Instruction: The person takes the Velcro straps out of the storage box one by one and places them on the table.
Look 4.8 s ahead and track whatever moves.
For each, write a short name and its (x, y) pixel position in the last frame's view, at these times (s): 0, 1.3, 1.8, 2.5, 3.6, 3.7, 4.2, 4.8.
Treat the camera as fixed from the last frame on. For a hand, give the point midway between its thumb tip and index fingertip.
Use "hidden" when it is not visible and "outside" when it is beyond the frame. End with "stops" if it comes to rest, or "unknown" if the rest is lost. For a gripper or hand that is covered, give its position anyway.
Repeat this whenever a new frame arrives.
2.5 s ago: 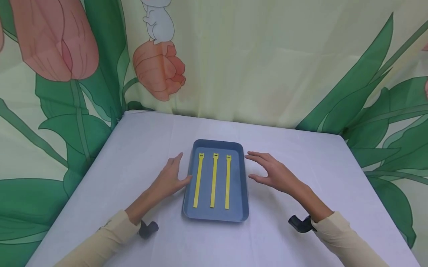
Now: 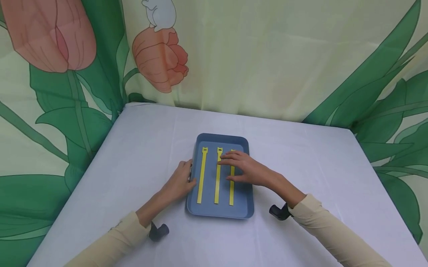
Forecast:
right hand: (225, 173) (217, 174) (218, 175) (218, 175) (215, 176) (214, 176) (211, 178) (209, 170)

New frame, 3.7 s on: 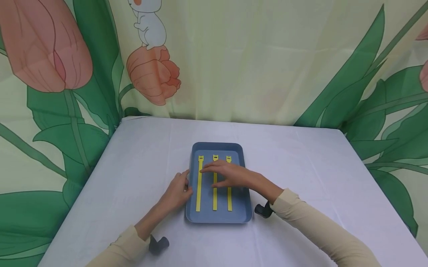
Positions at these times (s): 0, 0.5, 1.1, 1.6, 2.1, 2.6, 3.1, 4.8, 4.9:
right hand: (209, 181) (206, 184) (204, 175) (200, 178) (201, 180) stops

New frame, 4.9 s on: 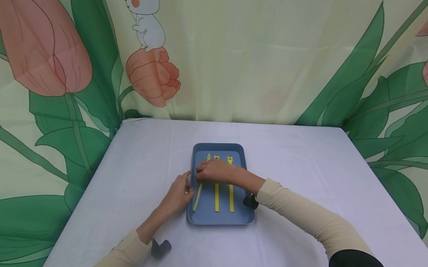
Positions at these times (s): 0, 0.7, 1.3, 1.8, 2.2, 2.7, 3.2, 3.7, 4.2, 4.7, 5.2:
yellow Velcro strap: (202, 182) (207, 180) (217, 178) (222, 172) (228, 169) (234, 168) (242, 168) (252, 162) (263, 161) (270, 164) (269, 172)
right hand: (201, 184) (208, 183) (220, 181) (224, 175) (228, 171) (235, 168) (243, 169) (252, 160) (264, 156) (271, 160) (270, 168)

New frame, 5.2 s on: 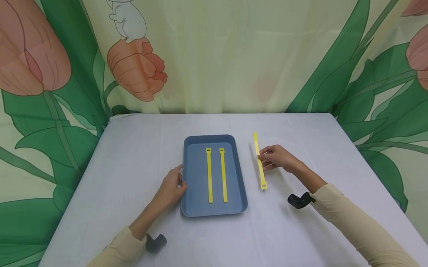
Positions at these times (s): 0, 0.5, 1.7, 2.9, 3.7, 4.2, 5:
right hand: (261, 158) (259, 163) (260, 163) (263, 162) (261, 155) (256, 155) (244, 152)

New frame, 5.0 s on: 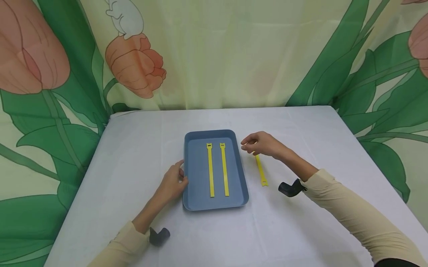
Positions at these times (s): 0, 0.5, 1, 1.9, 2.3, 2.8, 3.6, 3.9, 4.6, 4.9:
right hand: (245, 147) (238, 147) (232, 148) (225, 152) (221, 157) (219, 160) (213, 167) (211, 169) stops

